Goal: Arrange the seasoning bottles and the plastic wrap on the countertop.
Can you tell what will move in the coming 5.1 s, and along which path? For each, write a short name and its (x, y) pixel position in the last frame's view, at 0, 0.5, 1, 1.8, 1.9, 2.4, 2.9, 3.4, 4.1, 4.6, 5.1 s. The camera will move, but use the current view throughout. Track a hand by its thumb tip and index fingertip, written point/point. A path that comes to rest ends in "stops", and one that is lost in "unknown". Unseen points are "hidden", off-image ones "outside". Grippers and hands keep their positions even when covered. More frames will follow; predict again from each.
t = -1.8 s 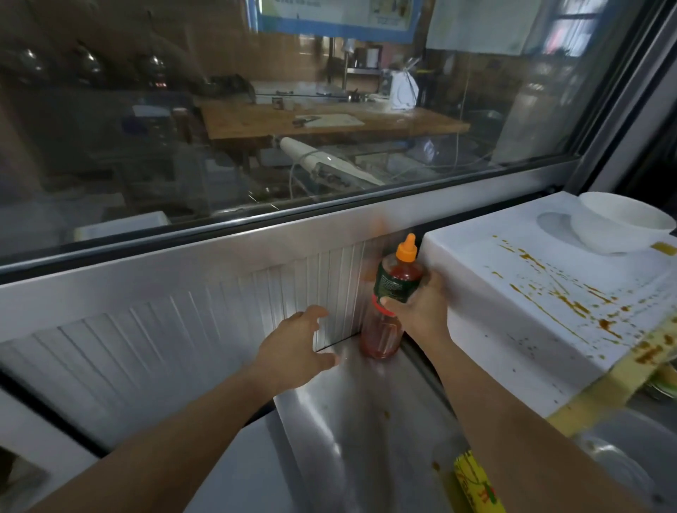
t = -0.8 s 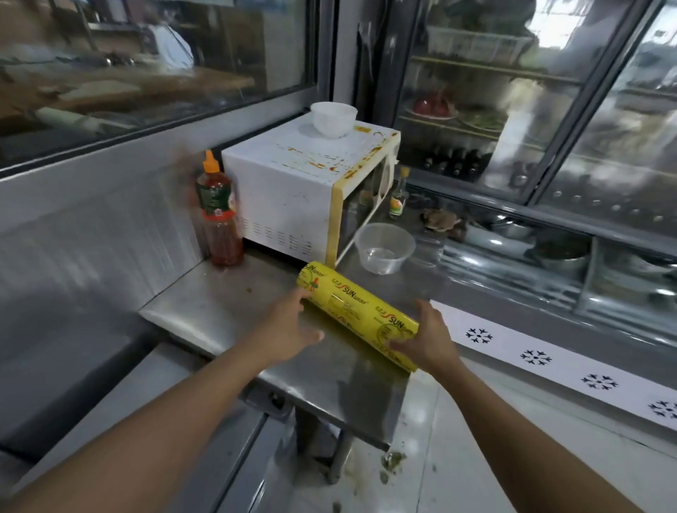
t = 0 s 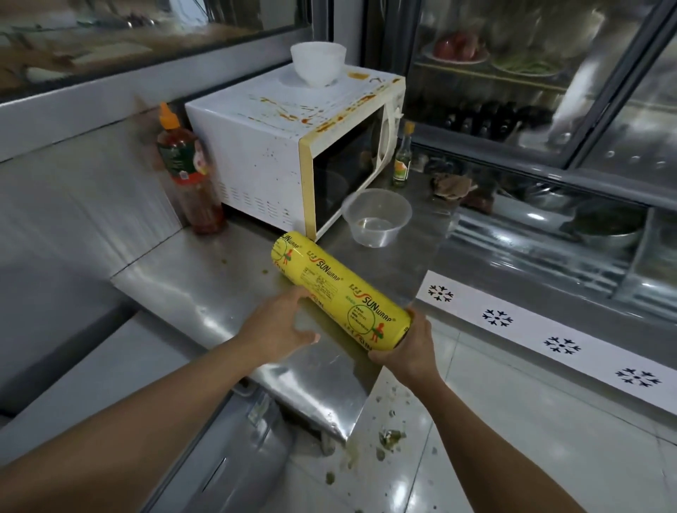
yellow plastic wrap roll: (341, 292) (357, 272) (328, 240) (314, 234) (311, 234) (283, 229) (191, 206) (178, 208) (174, 203) (168, 197) (156, 190)
left hand: (320, 332)/(312, 290) (326, 304)/(311, 254) (299, 240)/(280, 192) (292, 216)/(273, 185) (297, 217)/(273, 185) (270, 210)/(237, 173) (165, 183)/(126, 146) (156, 183)/(119, 155) (161, 187)/(120, 162) (160, 189)/(121, 168) (142, 201)/(104, 172)
right hand: (367, 354)/(403, 308) (385, 299)/(419, 238) (298, 193)/(333, 140) (274, 164)/(291, 123) (271, 163)/(290, 122) (236, 152)/(253, 105) (122, 129)/(132, 86) (112, 137)/(129, 98) (121, 149)/(127, 100) (124, 148)/(132, 99) (159, 174)/(185, 118)

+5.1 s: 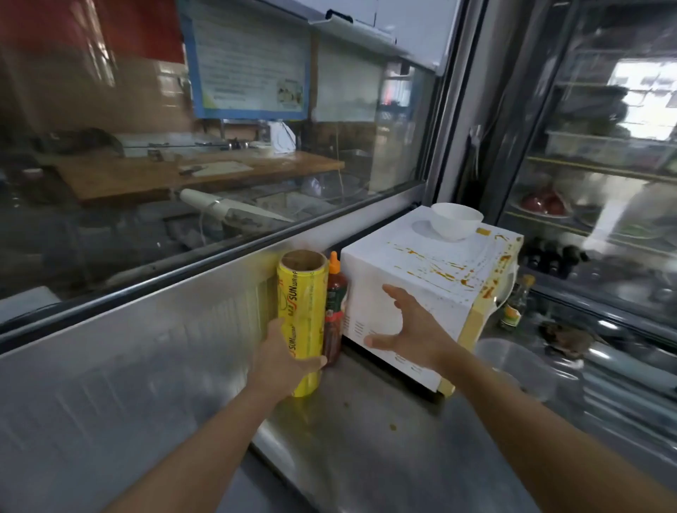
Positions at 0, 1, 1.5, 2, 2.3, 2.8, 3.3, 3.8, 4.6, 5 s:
small green glass bottle with gold cap: (516, 304) (516, 304) (516, 304) (516, 304) (516, 304) (516, 304) (516, 304) (518, 304) (525, 309) (540, 316)
left hand: (326, 357)/(286, 317) outside/(645, 497) outside outside outside/(639, 347) (635, 342)/(579, 319) (586, 321)/(541, 307) (538, 317)/(500, 305) (554, 336)/(520, 334) (531, 380)/(505, 386)
right hand: (361, 340)/(382, 283) outside outside outside outside (672, 337)/(644, 306) (595, 304)/(575, 283) (532, 296)/(523, 282) (535, 291)/(531, 288) (554, 294)/(549, 294)

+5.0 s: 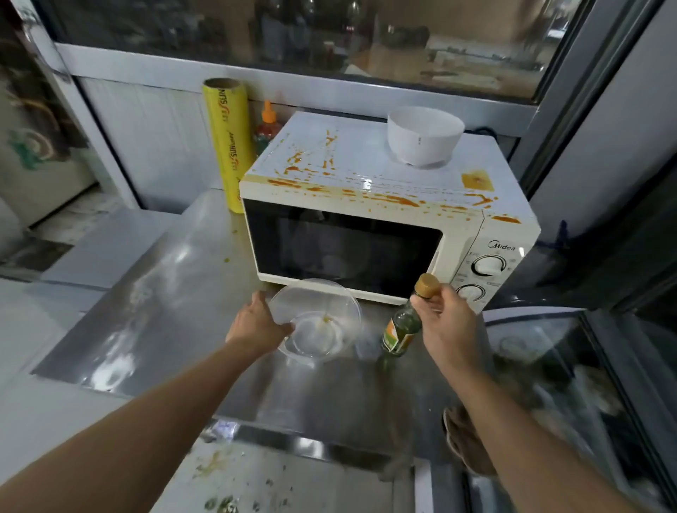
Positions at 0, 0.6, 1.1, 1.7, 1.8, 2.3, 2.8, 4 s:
small green glass bottle with gold cap: (406, 319) (377, 315) (299, 287) (121, 296) (85, 297) outside (30, 206) (193, 167)
clear plastic container: (314, 322) (299, 322) (187, 316) outside outside outside outside (130, 169)
left hand: (292, 324)/(266, 295) (249, 324)/(248, 311) (112, 332)/(112, 317) outside outside outside outside (99, 156)/(100, 150)
right hand: (418, 292)/(424, 295) (376, 288)/(383, 291) (291, 254)/(298, 257) (77, 259)/(100, 255) (34, 259)/(61, 257) outside outside/(2, 167) (180, 142)/(188, 147)

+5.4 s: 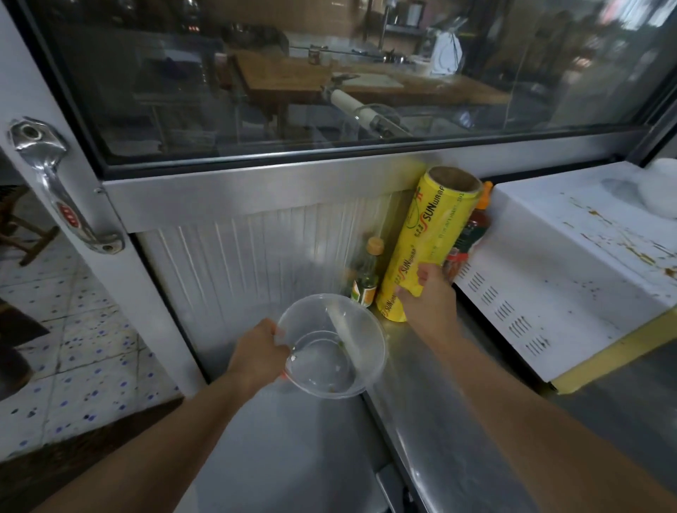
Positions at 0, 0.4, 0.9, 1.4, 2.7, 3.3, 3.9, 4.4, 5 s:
clear plastic container: (329, 346) (393, 348) (403, 345) (404, 356) stops
white bowl: (660, 188) (660, 188) (660, 188) (660, 188) (660, 188) (674, 188) (669, 172) (564, 209) (419, 318)
left hand: (282, 347)/(283, 340) (349, 342)/(348, 334) (367, 336)/(347, 323) (441, 331)/(420, 299) outside (675, 206)/(648, 175) (641, 214)/(609, 179) (568, 238)/(521, 201) (398, 323)/(392, 307)
right hand: (397, 284)/(418, 264) (453, 323)/(474, 307) (456, 334)/(481, 314) (543, 363)/(582, 334) outside outside outside (626, 228)/(605, 198) (451, 337)/(443, 305)

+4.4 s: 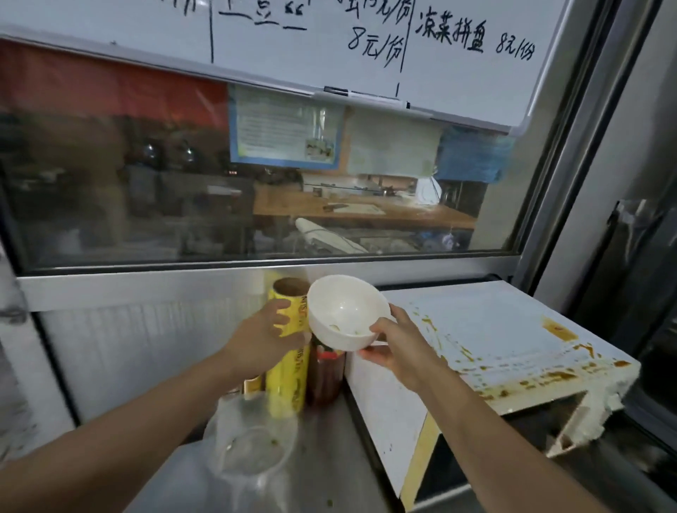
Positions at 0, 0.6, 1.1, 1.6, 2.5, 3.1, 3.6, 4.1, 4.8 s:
white bowl: (347, 312) (253, 404) (248, 432) (246, 435) stops
left hand: (310, 331)/(293, 303) (220, 403)/(229, 390) (216, 450)/(221, 418) (217, 452)/(221, 416) (294, 512)/(304, 446) outside outside outside outside
right hand: (371, 328)/(371, 305) (268, 423)/(277, 393) (258, 440)/(282, 414) (253, 440)/(279, 410) outside/(396, 506) unknown

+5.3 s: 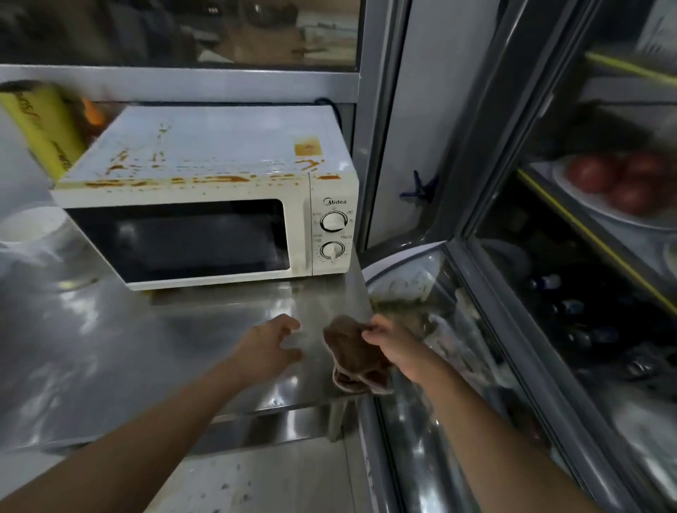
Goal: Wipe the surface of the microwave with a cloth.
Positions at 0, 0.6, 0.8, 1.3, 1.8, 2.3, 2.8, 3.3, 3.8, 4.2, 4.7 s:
brown cloth: (355, 355) (261, 271) (224, 259) (143, 303) (113, 270) (120, 235) (66, 220) (32, 213) (174, 214) (312, 165) (303, 171)
left hand: (301, 351)/(297, 325) (250, 279)/(251, 262) (177, 226)/(187, 247) outside/(14, 166) outside (1, 209)/(17, 207) (23, 127)/(14, 151) (18, 155)/(48, 134) (124, 164)/(125, 166) (267, 162)/(263, 139) (241, 144)/(243, 130)
right hand: (362, 333)/(361, 337) (279, 209)/(270, 215) (272, 201)/(259, 204) (182, 221)/(198, 229) (253, 197)/(232, 192) (242, 231)/(228, 219) (116, 131)/(87, 137) (106, 165)/(32, 139) (222, 187)/(219, 158) (337, 128)/(321, 119) (288, 167)/(293, 146)

